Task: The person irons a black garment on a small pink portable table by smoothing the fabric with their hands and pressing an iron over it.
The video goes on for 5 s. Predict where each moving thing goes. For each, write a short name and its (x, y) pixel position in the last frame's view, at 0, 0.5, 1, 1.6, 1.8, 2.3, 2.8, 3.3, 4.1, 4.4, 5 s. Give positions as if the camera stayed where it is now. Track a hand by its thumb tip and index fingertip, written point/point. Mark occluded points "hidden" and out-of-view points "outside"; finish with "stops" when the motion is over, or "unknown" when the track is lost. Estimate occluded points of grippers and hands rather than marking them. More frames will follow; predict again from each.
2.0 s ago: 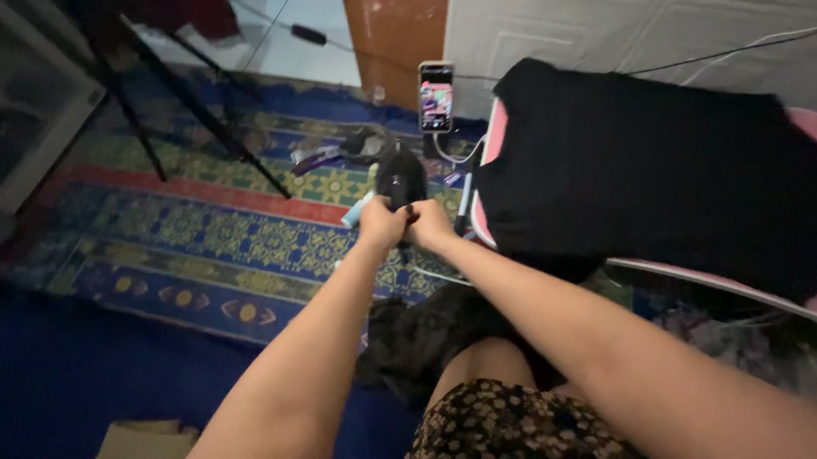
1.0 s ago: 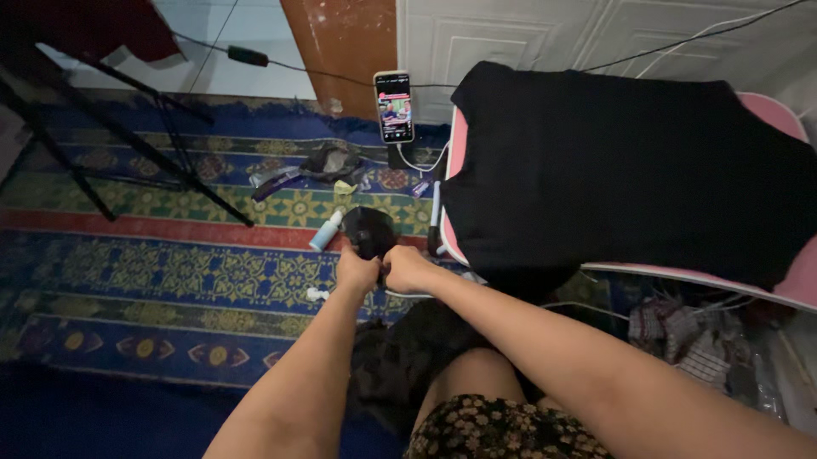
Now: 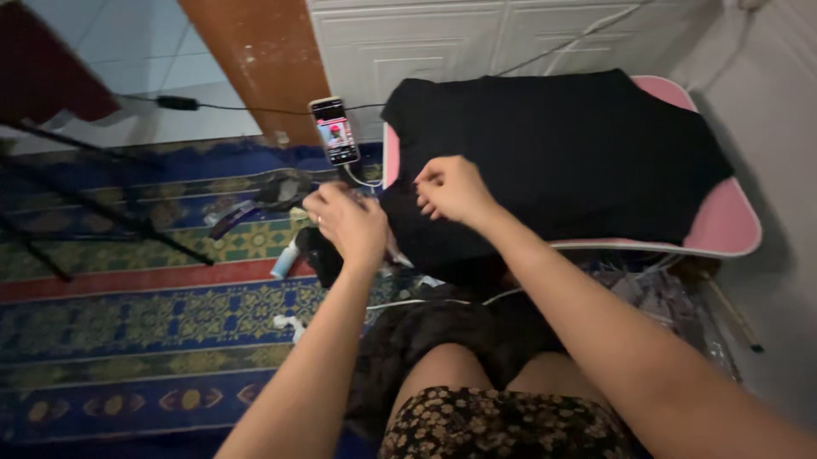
black long-sleeved garment: (555, 159) (555, 159) (535, 164) (529, 152) (538, 138) (527, 169) (518, 166) (518, 174) (533, 172) (532, 180) (526, 177)
left hand: (365, 201)/(338, 189) (423, 137)/(401, 122) (409, 90)/(377, 86) (404, 70)/(400, 64) (407, 66)/(399, 58) (404, 171)/(397, 159) (425, 179)/(410, 149) (424, 181)/(413, 153) (422, 177)/(406, 155) (424, 181)/(405, 160) (413, 167)/(400, 158)
right hand: (420, 184)/(417, 187) (552, 136)/(550, 134) (606, 71)/(606, 51) (613, 59)/(612, 53) (634, 55)/(636, 48) (631, 144)/(623, 133) (589, 153)/(619, 136) (588, 161)/(619, 134) (585, 165)/(606, 142) (581, 173)/(603, 151) (515, 93)/(523, 90)

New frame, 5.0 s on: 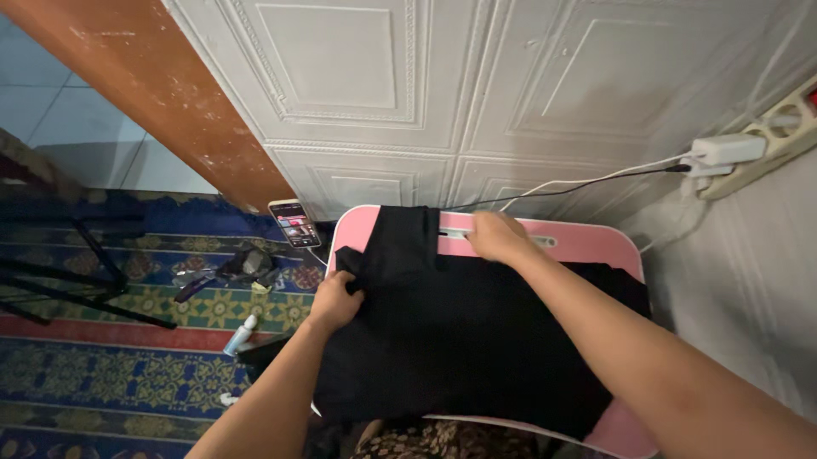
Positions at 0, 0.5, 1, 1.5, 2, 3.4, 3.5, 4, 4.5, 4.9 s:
black long-sleeved garment: (466, 331) (444, 332) (450, 335) (478, 373) (479, 345) (473, 339) (476, 342) (478, 341) (478, 322) (478, 328)
left hand: (361, 291)/(351, 277) (353, 278)/(352, 274) (355, 280)/(353, 272) (362, 280)/(352, 278) (361, 295)/(353, 277) (356, 268)/(327, 254) (356, 276)/(330, 250) (349, 255)/(342, 248) (351, 232)/(344, 223) (409, 274)/(394, 242)
right hand: (470, 236)/(480, 231) (429, 211)/(428, 204) (430, 191)/(429, 186) (387, 339)/(367, 342) (471, 280)/(469, 276) (500, 276)/(502, 277) (553, 277)/(549, 271) (606, 281)/(610, 275) (609, 266)/(613, 260) (546, 280)/(560, 254)

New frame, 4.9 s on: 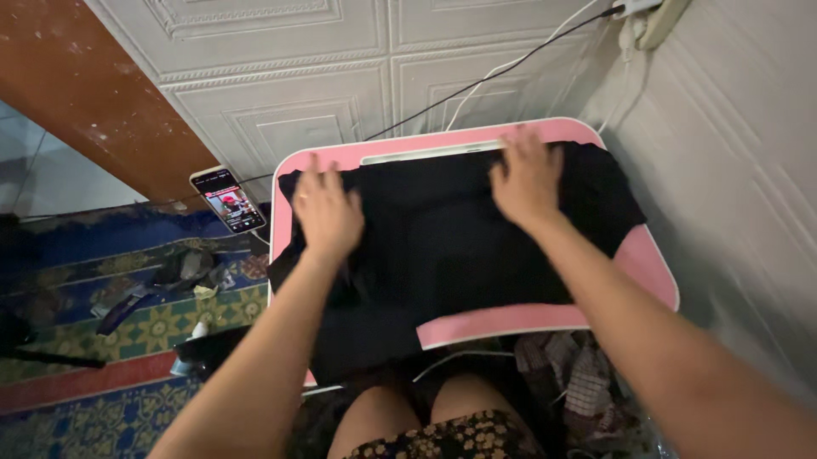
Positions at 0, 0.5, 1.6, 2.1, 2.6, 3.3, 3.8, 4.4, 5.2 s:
black long-sleeved garment: (440, 236) (459, 230) (454, 257) (448, 256) (450, 235) (451, 246) (451, 242) (446, 231) (451, 246)
left hand: (354, 196)/(330, 162) (386, 227)/(360, 187) (335, 270)/(343, 276) (367, 272)/(370, 275) (395, 292)/(372, 286) (427, 301)/(441, 319) (381, 273)/(377, 276) (310, 214)/(286, 224) (294, 230)/(263, 212)
right hand: (497, 170)/(505, 139) (565, 177)/(604, 154) (360, 297)/(348, 281) (416, 381)/(394, 393) (390, 258)/(410, 272) (421, 279)/(412, 281) (424, 313)/(426, 297) (409, 301)/(441, 302) (368, 234)/(368, 194)

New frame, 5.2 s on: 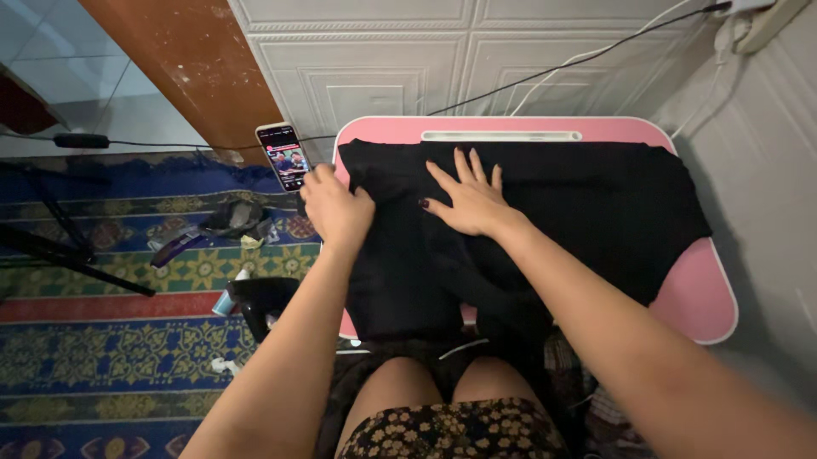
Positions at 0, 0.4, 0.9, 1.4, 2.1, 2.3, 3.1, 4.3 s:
black long-sleeved garment: (511, 229) (513, 225) (517, 224) (515, 226) (508, 227) (512, 230) (523, 218) (522, 229)
left hand: (360, 191)/(334, 169) (405, 217)/(384, 185) (402, 220)/(380, 187) (401, 219)/(378, 187) (383, 174)/(355, 141) (389, 170)/(357, 138) (468, 173)/(430, 133) (379, 206)/(370, 181)
right hand: (429, 206)/(434, 167) (399, 192)/(393, 154) (389, 181)/(369, 160) (397, 162)/(399, 127) (431, 174)/(441, 134) (469, 170)/(486, 133) (587, 166)/(608, 134) (450, 200)/(461, 176)

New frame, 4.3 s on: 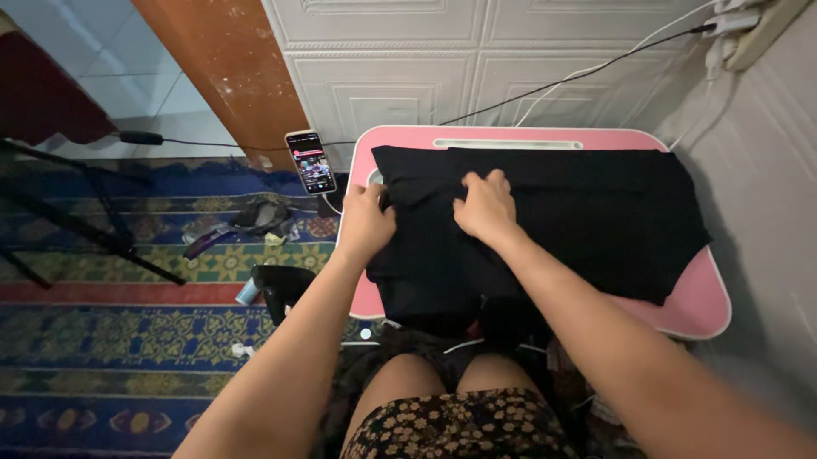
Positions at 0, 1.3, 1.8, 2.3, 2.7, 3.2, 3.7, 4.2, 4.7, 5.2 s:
black electric iron with white cord: (281, 288) (281, 288) (281, 288) (281, 288) (276, 291) (272, 294) (287, 292) (257, 270) (394, 189) (445, 172)
left hand: (390, 209)/(382, 187) (399, 180)/(386, 156) (454, 199)/(439, 158) (467, 227)/(449, 179) (291, 211)/(256, 176) (280, 312)/(265, 294) (298, 308)/(285, 313) (248, 225)/(260, 236) (351, 171)/(358, 183) (432, 239)/(416, 206)
right hand: (456, 203)/(466, 182) (417, 224)/(420, 220) (496, 192)/(501, 176) (536, 203)/(563, 171) (385, 199)/(384, 181) (281, 290)/(278, 283) (294, 284)/(288, 279) (261, 289)/(269, 261) (388, 167)/(387, 160) (439, 158)/(443, 144)

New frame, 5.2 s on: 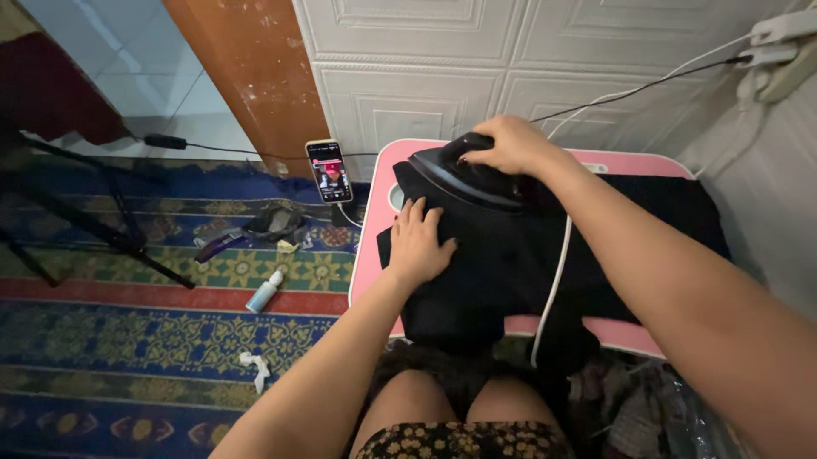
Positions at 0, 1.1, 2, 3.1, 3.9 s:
black electric iron with white cord: (470, 176) (473, 156) stops
left hand: (452, 244)/(437, 209) (450, 234)/(436, 201) (665, 180)/(676, 187) (478, 244)/(453, 229) (405, 236)/(389, 205)
right hand: (464, 162)/(469, 147) (478, 133)/(487, 99) (703, 278)/(659, 290) (612, 234)/(638, 256) (475, 179)/(479, 172)

